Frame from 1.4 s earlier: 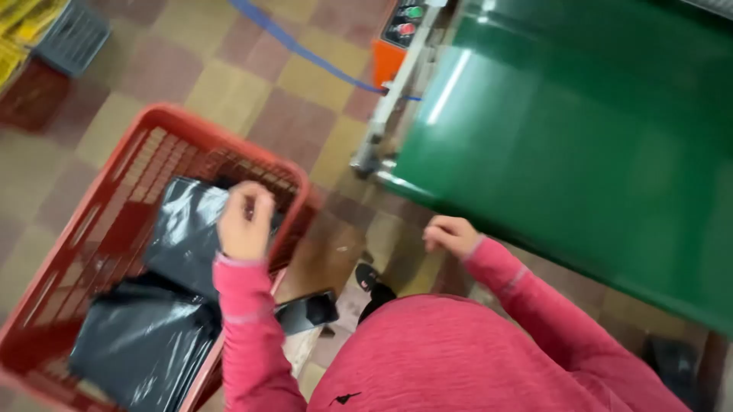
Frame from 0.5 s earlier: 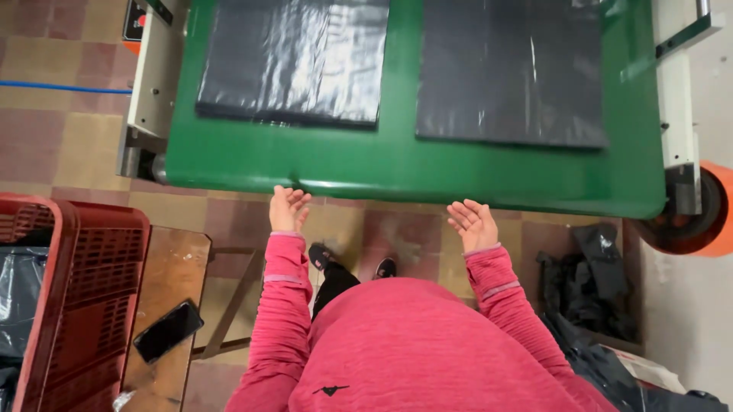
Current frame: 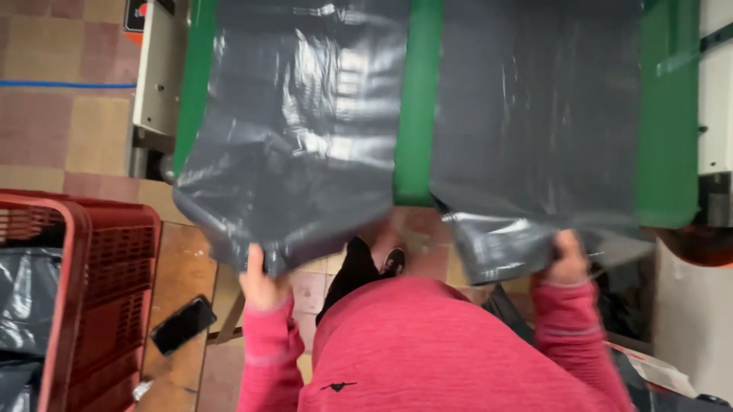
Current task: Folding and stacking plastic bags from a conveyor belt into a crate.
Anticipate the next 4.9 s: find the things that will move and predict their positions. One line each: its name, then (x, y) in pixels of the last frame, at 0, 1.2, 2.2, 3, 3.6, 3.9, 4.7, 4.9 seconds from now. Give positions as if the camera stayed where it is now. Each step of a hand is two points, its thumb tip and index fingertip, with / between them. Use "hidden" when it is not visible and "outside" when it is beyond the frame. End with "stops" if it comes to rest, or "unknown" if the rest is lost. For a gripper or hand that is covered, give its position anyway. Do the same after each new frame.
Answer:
dark gray plastic bag: (304, 126) (317, 37) (322, 35) (316, 72) (320, 93) (318, 106) (345, 125) (351, 127)
dark gray plastic bag: (536, 126) (548, 95) stops
left hand: (280, 264)/(258, 244) (222, 115)/(217, 117) (311, 80)/(286, 64) (217, 36)/(275, 55) (263, 75)/(242, 42) (316, 97)/(294, 62) (276, 103)/(296, 133) (292, 121)/(283, 125)
right hand: (561, 231)/(538, 240) (426, 122)/(426, 120) outside (383, 57)/(378, 56) (343, 96)/(349, 74) (318, 88)/(337, 59) (368, 183)/(367, 178) (375, 157)/(375, 158)

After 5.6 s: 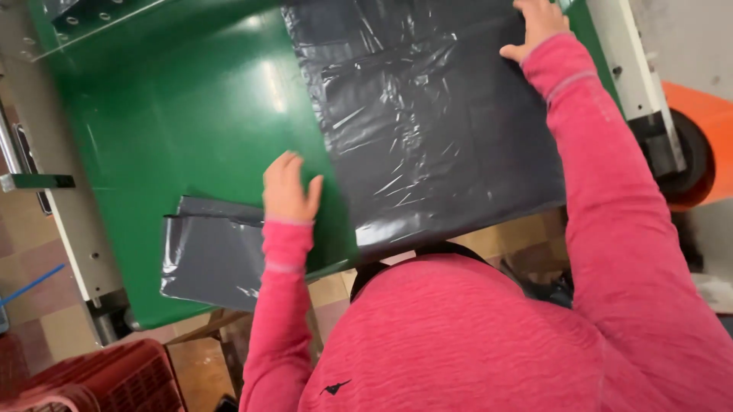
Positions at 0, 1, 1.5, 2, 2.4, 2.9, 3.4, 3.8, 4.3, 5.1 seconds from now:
dark gray plastic bag: (215, 254) (215, 254) (215, 254) (215, 254) (215, 254) (215, 254) (215, 254) (215, 254) (229, 242) (216, 271)
dark gray plastic bag: (435, 114) (417, 77) (420, 78) (428, 123) (429, 121) (466, 141) (484, 123) (511, 130) (398, 182) (238, 230)
left hand: (317, 176)/(300, 159) (332, 105)/(310, 95) (341, 49)/(375, 52) (310, 112)/(305, 110) (379, 198)/(370, 195) (424, 109)/(435, 154) (428, 112)/(412, 115) (469, 131)/(457, 113) (185, 248)/(154, 248) (164, 246)/(171, 249)
right hand: (502, 53)/(515, 9) outside outside (525, 143)/(503, 137) (490, 168)/(465, 143) (499, 208)/(500, 218) (531, 154)/(523, 155) (545, 132)/(562, 115) (427, 178)/(436, 160) (271, 234)/(275, 216)

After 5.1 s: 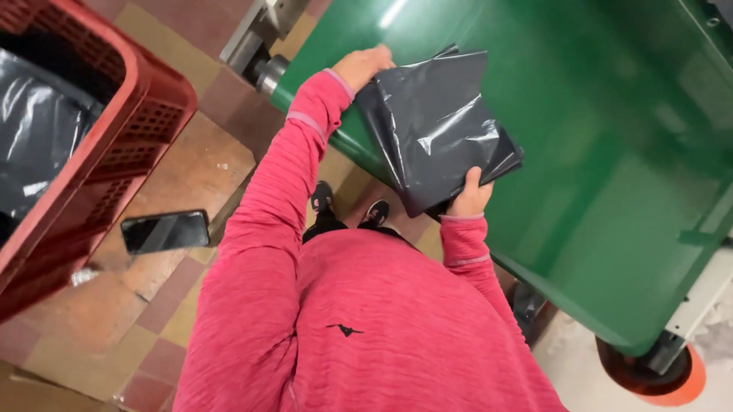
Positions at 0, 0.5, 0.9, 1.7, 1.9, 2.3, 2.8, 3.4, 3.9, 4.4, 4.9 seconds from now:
dark gray plastic bag: (441, 128) (449, 134) (436, 143) outside outside stops
dark gray plastic bag: hidden hidden hidden hidden hidden (496, 36) (446, 119) (568, 251) (519, 84) (496, 55) (497, 56)
dark gray plastic bag: hidden hidden hidden hidden hidden (647, 134) (601, 235) (592, 224) (596, 216) stops
left hand: (389, 65)/(381, 71) (416, 90)/(402, 66) (437, 81)/(419, 79) (55, 372)/(72, 369) (176, 277)/(181, 278) (331, 210)/(333, 208) (351, 180)/(358, 179) (354, 321)/(348, 253) outside (347, 65)/(332, 61) (393, 31)/(372, 7)
right hand: (476, 168)/(481, 156) (444, 201)/(459, 174) (454, 183)/(462, 148) (8, 71)/(11, 53) (47, 104)/(12, 78) (426, 240)/(421, 240) (550, 311)/(531, 299) (695, 263)/(690, 238) (499, 160)/(500, 156) (500, 168)/(500, 169) (563, 118)/(583, 112)

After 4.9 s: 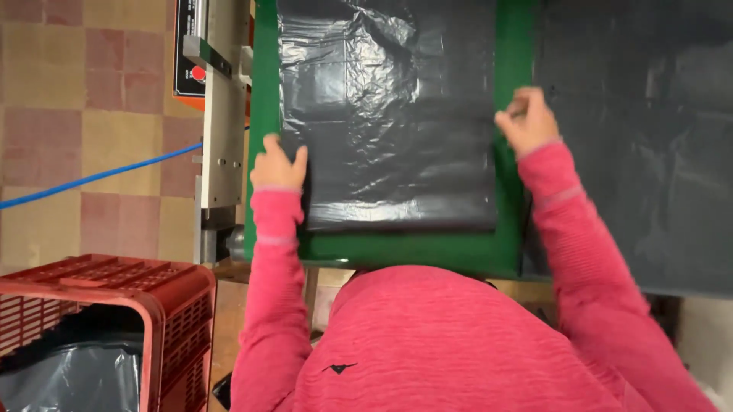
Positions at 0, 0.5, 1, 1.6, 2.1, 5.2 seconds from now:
dark gray plastic bag: (392, 114) (393, 100) (404, 111) (400, 156) (419, 175) (402, 202)
dark gray plastic bag: (641, 143) (641, 143) (641, 143) (641, 143) (641, 143) (586, 160)
left hand: (302, 148)/(277, 141) (293, 73)/(279, 61) (326, 71)/(358, 76) (312, 167)/(297, 135) (371, 261)/(366, 254) (550, 103)/(534, 90)
right hand: (495, 113)/(513, 95) (452, 11)/outside (465, 37)/(471, 27) (480, 196)/(461, 188) (370, 257)/(366, 238) outside

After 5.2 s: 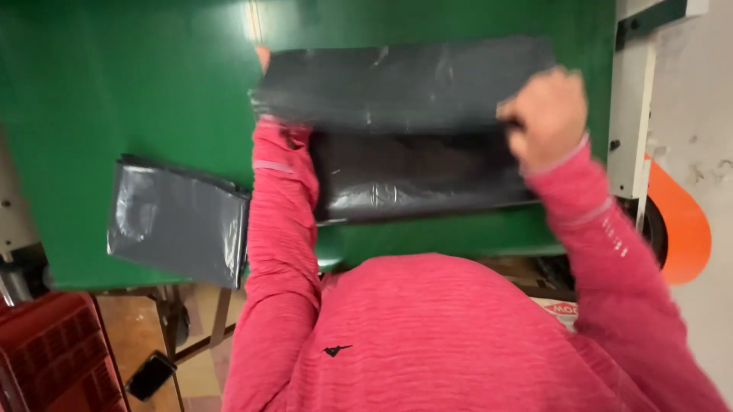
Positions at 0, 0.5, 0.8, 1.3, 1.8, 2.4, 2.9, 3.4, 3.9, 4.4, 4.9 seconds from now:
dark gray plastic bag: (412, 126) (410, 150) (411, 151) (461, 168) (476, 173) (160, 226) (184, 206) (146, 267) outside outside outside
left hand: (321, 81)/(315, 64) (327, 186)/(306, 156) (362, 228)/(354, 229) (391, 121)/(401, 160) (424, 153)/(412, 141) (92, 216)/(82, 222) (144, 188)/(123, 184) (108, 250)/(84, 249) unknown
right hand: (512, 107)/(502, 102) (493, 197)/(481, 196) (400, 235)/(391, 207) (485, 226)/(480, 219) (495, 212)/(499, 204) (238, 234)/(240, 220) (241, 219)/(247, 201) (166, 237)/(142, 190) outside outside outside

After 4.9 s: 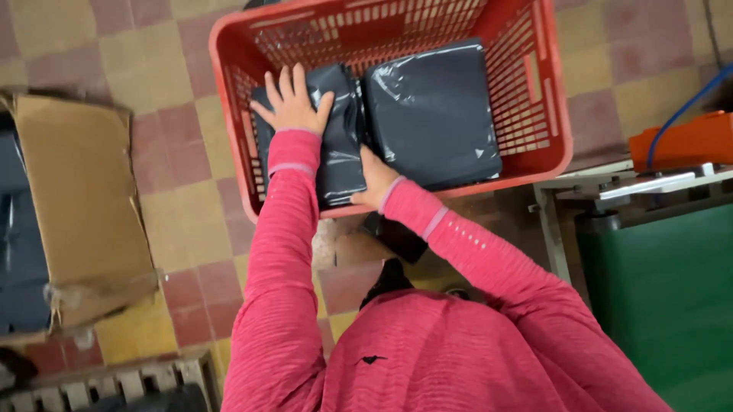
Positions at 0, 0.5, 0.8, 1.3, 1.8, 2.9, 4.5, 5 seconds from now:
dark gray plastic bag: hidden hidden hidden outside (692, 342) outside outside outside
left hand: (331, 92)/(297, 64) (361, 98)/(354, 63) (586, 302)/(592, 298) (607, 351)/(596, 350) (609, 345)/(583, 334) outside outside (728, 222)/outside
right hand: (351, 196)/(361, 145) (522, 300)/(523, 285) outside/(588, 411) outside outside outside outside outside/(718, 407)

